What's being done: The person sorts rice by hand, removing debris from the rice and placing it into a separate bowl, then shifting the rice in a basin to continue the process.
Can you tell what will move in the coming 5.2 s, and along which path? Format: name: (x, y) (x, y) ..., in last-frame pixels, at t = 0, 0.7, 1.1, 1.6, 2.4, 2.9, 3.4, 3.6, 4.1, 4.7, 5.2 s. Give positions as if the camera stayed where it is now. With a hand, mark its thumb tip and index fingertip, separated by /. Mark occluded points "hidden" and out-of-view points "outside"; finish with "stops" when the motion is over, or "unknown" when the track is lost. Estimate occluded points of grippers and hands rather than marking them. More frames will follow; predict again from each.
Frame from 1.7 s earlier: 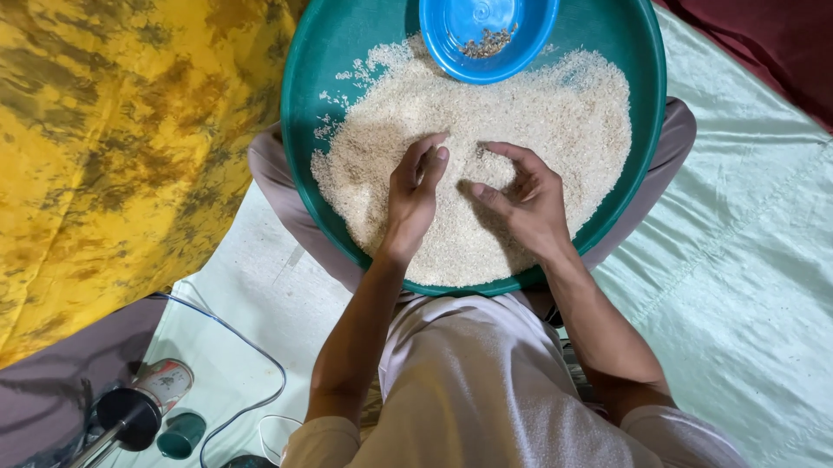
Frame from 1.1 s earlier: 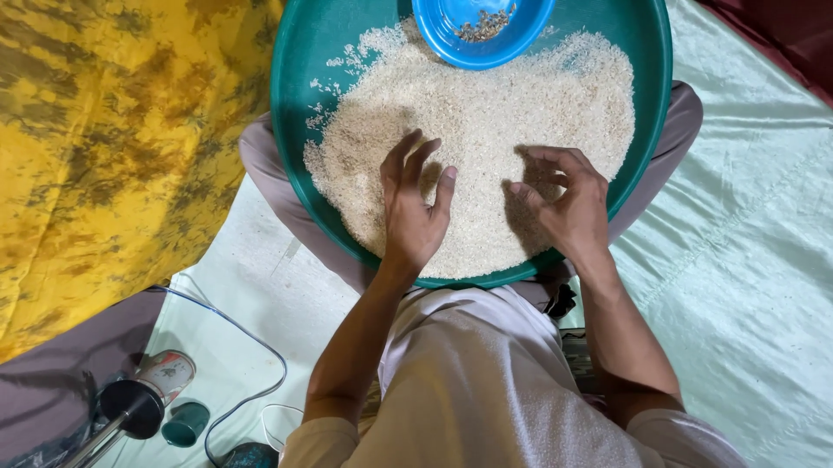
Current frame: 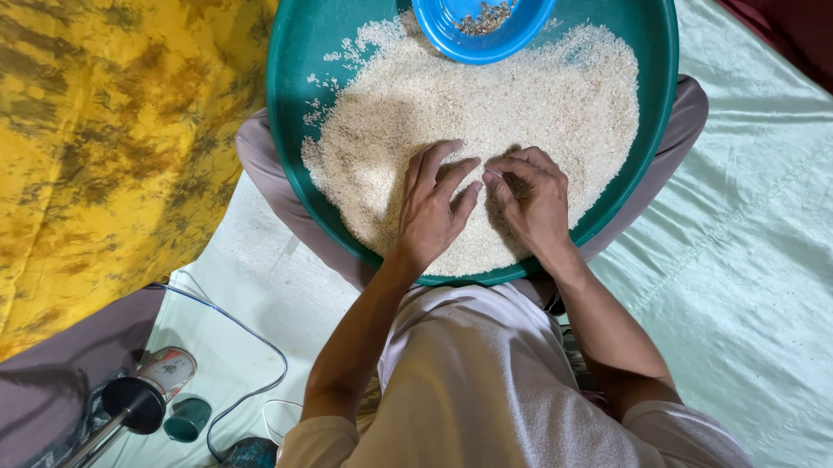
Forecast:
left hand: (481, 181)/(479, 162) (482, 182)/(480, 162) (482, 182)/(480, 160) (480, 184)/(480, 162) (475, 189)/(472, 165) (490, 206)/(489, 195) (501, 215)/(502, 203) (500, 214)/(502, 203) (500, 215)/(503, 202) (499, 213)/(502, 202) (466, 204)/(457, 181)
right hand: (486, 174)/(488, 170) (498, 170)/(493, 171) (489, 177)/(489, 171) (490, 175)/(491, 173) (513, 110)/(519, 112) (551, 123)/(545, 121) (509, 217)/(506, 210) (508, 217)/(506, 211) (506, 214)/(504, 211) (519, 213)/(514, 215) (529, 99)/(520, 99)

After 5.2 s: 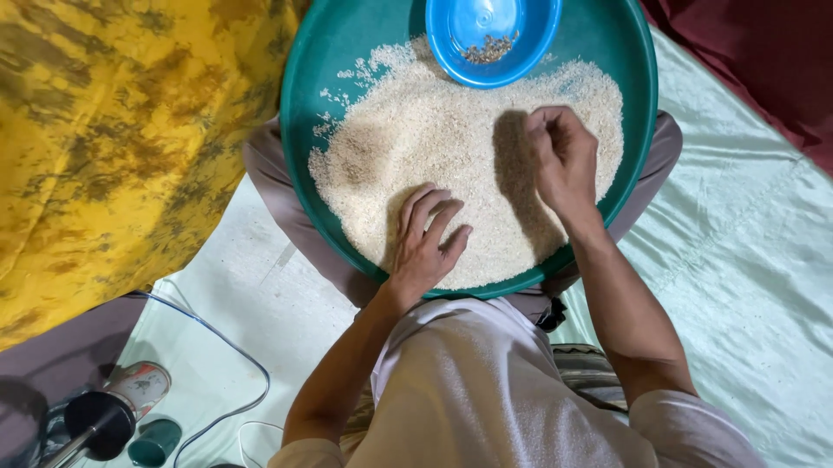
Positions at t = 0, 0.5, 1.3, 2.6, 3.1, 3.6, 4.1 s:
pile of white rice: (466, 162) (458, 162) (465, 168) (480, 174) stops
left hand: (470, 223)/(463, 200) (486, 241)/(458, 177) (426, 200)/(437, 130) (453, 253)/(425, 221) (457, 248)/(430, 220) (508, 244)/(505, 232) (509, 244)/(507, 239)
right hand: (534, 128)/(525, 128) (505, 112)/(508, 105) (482, 182)/(479, 137) (536, 241)/(527, 219) (537, 218)/(530, 210) (546, 218)/(517, 211) (543, 220)/(511, 217)

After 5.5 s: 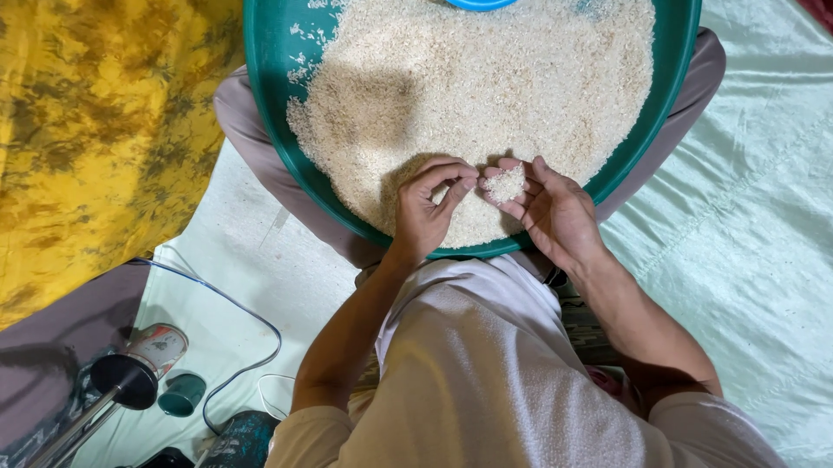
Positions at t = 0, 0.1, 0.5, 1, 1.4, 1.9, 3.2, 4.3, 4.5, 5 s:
small handful of rice: (505, 183) (504, 186) (501, 188) (509, 172) (519, 159) (523, 158) (510, 162) (522, 159) stops
left hand: (472, 177)/(480, 172) (467, 176)/(475, 169) (477, 170)/(487, 166) (484, 55)/(487, 52) (509, 80)/(502, 78) (511, 152)/(510, 147) (492, 22)/(494, 18) (516, 163)/(512, 162) stops
right hand: (537, 152)/(504, 161) (534, 154)/(507, 166) (532, 156)/(506, 170) (546, 147)/(508, 148) (559, 135)/(518, 136) (556, 126)/(526, 149) (547, 136)/(510, 139) (558, 132)/(515, 124) stops

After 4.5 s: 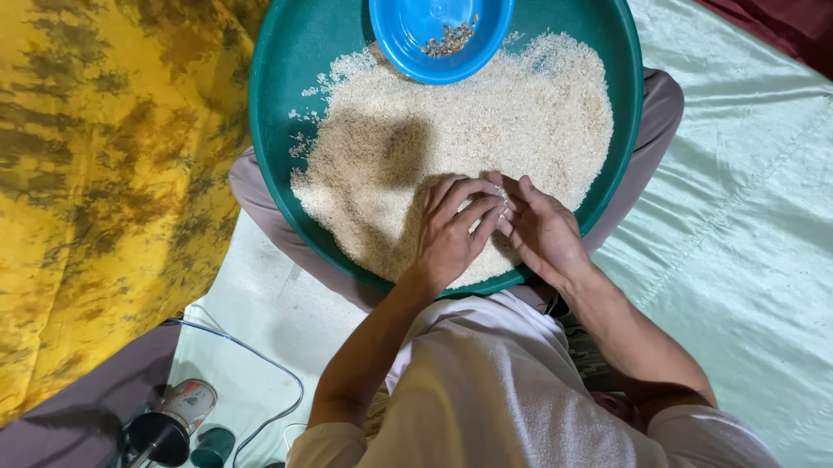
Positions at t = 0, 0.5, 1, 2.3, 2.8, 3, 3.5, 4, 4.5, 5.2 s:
left hand: (502, 204)/(498, 203) (498, 204)/(499, 202) (481, 198)/(483, 201) (469, 206)/(477, 204) (458, 186)/(459, 181) (457, 161)/(448, 144) (447, 158)/(436, 142) (445, 163)/(438, 143) stops
right hand: (531, 179)/(492, 174) (530, 179)/(492, 176) (529, 180)/(490, 176) (472, 209)/(471, 206) (469, 168)/(465, 171) (476, 78)/(470, 81) (452, 124)/(447, 123) (449, 157)/(446, 154) (447, 155)/(445, 152) (462, 153)/(455, 155)

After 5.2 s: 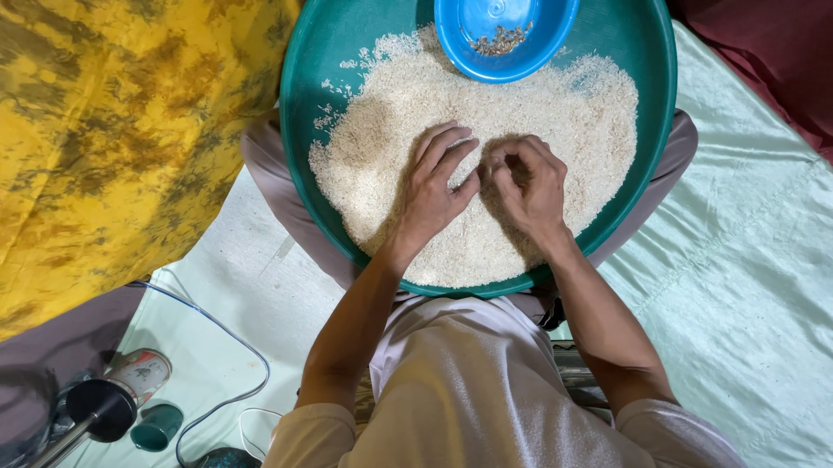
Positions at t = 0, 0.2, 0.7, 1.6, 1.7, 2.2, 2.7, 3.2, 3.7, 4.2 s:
left hand: (473, 166)/(475, 142) (476, 165)/(475, 144) (495, 194)/(502, 185) (469, 189)/(474, 185) (470, 190)/(472, 189) (440, 155)/(440, 151) (425, 131)/(421, 126) (421, 137)/(421, 132) (418, 137)/(422, 132) (458, 167)/(462, 163)
right hand: (497, 157)/(489, 157) (507, 163)/(504, 157) (500, 191)/(499, 188) (482, 194)/(483, 178) (478, 193)/(476, 188) (494, 134)/(483, 144) (513, 87)/(505, 79) (494, 140)/(489, 136) (491, 150)/(486, 146) (468, 169)/(464, 165)

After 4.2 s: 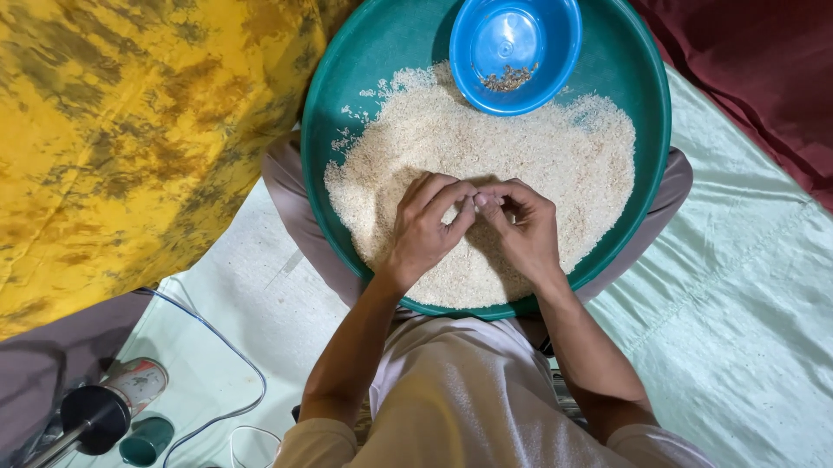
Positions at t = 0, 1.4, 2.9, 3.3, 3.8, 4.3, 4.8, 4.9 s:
left hand: (469, 195)/(474, 191) (485, 216)/(455, 160) (438, 186)/(434, 183) (438, 187)/(434, 186) (433, 187)/(428, 183) (436, 192)/(434, 188) (428, 187)/(432, 187) (427, 186)/(433, 187)
right hand: (480, 198)/(477, 193) (488, 205)/(503, 163) (461, 200)/(468, 190) (462, 201)/(469, 191) (464, 202)/(470, 192) (465, 203)/(470, 193) (468, 198)/(471, 194) (469, 198)/(472, 193)

